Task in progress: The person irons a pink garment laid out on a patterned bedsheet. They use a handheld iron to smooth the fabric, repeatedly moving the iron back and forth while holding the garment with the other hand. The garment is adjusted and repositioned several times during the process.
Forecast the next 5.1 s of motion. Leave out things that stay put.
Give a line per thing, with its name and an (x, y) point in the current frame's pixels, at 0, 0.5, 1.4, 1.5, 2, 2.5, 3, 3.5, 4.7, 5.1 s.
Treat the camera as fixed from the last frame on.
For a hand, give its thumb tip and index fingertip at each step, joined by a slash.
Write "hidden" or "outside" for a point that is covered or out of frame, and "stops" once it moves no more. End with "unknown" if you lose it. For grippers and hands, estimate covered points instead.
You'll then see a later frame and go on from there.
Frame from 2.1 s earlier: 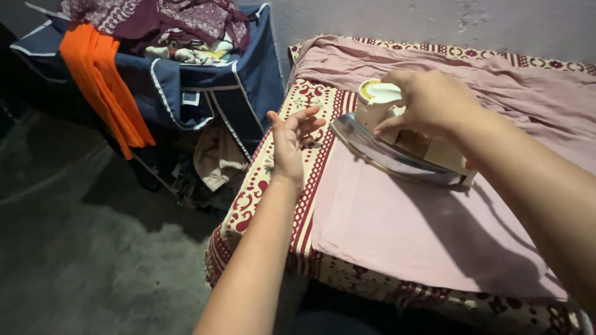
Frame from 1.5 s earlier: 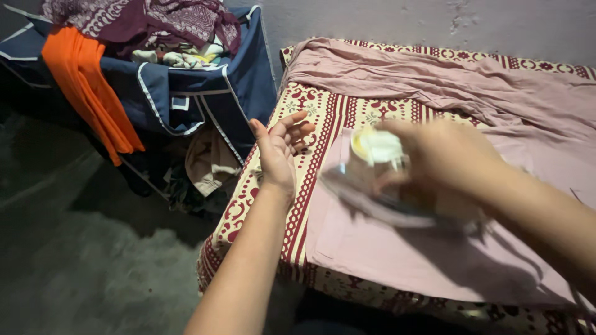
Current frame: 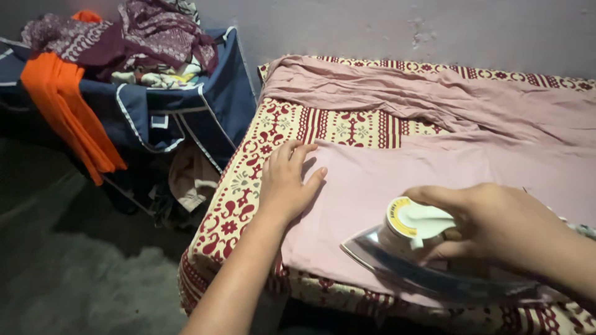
cream and chrome clothes iron: (442, 258) (426, 153) (464, 150) (468, 155) (500, 256) (472, 169) outside (491, 175) (452, 166) (471, 250)
left hand: (323, 172)/(311, 149) (331, 178)/(332, 153) (317, 168)/(314, 134) (318, 168)/(316, 134) (350, 166)/(342, 138) (348, 167)/(336, 140) unknown
right hand: (427, 259)/(404, 187) (398, 148)/(401, 109) (433, 140)/(441, 84) (438, 145)/(439, 97) (475, 258)/(458, 190) (443, 161)/(440, 114) outside/(508, 258) (458, 163)/(466, 114) (417, 148)/(425, 109) (433, 235)/(437, 182)

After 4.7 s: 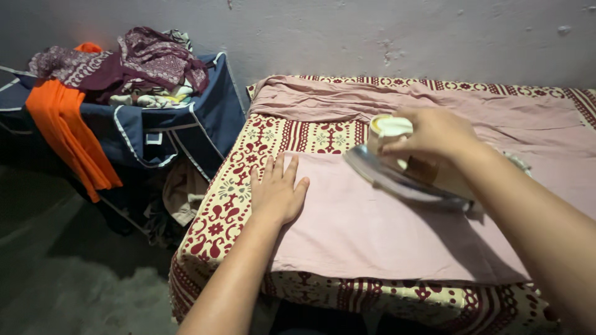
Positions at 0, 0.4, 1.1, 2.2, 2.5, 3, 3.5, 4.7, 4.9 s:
cream and chrome clothes iron: (415, 170) (428, 246) (416, 211) (429, 255) (402, 181) (387, 214) (353, 164) (337, 171) (341, 227)
left hand: (306, 179)/(293, 154) (302, 179)/(292, 159) (305, 176)/(295, 159) (302, 180)/(294, 164) (302, 180)/(292, 161) (279, 162)/(272, 143) (257, 152)/(264, 140) (214, 155)/(239, 140) (206, 155)/(239, 141)
right hand: (382, 155)/(389, 119) (395, 233)/(399, 185) (386, 194)/(398, 164) (391, 246)/(416, 207) (365, 168)/(388, 135) (359, 207)/(373, 174) (318, 155)/(338, 124) (303, 167)/(307, 124) (315, 238)/(307, 182)

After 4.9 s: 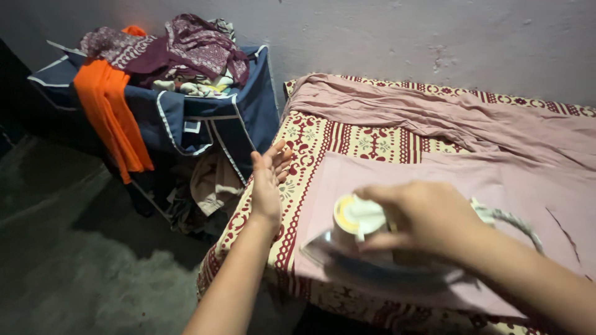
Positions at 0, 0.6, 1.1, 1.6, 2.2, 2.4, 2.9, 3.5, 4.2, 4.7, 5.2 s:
cream and chrome clothes iron: (391, 245) (383, 168) (419, 235) (418, 197) (492, 184) (489, 196) (459, 212) (424, 213) (407, 210) (392, 185) (385, 217)
left hand: (252, 154)/(282, 141) (263, 154)/(291, 144) (277, 157)/(302, 151) (332, 189)/(324, 163) (328, 197)/(326, 168) (324, 198)/(328, 167) (314, 201)/(324, 166) (327, 191)/(319, 167) (322, 196)/(319, 159) (310, 191)/(310, 156) (297, 169)/(305, 156)
right hand: (363, 253)/(355, 192) (350, 157)/(362, 116) (388, 238)/(391, 182) (386, 190)/(397, 143) (455, 161)/(482, 122) (459, 175)/(472, 153) (420, 199)/(442, 154) (386, 202)/(402, 156) (373, 201)/(386, 152) (355, 176)/(371, 131) (352, 219)/(363, 167)

